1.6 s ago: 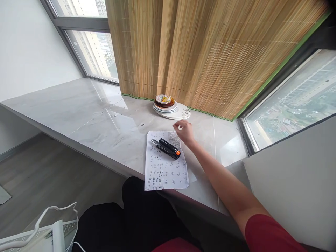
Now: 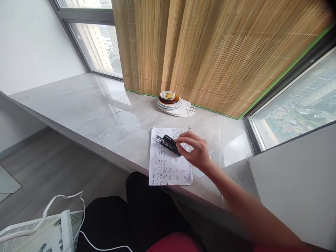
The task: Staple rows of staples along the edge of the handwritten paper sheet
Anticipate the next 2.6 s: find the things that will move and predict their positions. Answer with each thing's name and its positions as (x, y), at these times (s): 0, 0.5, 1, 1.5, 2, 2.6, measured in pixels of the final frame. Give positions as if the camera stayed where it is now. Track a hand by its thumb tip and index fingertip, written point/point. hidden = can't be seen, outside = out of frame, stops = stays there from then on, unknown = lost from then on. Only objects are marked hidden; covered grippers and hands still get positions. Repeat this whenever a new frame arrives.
small strip of staples: (176, 142) (175, 153) (168, 155) (155, 139) (154, 140) hidden
right hand: (179, 143)/(174, 143) (177, 157)/(175, 149) (170, 161)/(171, 150) (173, 149)/(169, 136) (173, 148)/(168, 138) (174, 147)/(171, 136)

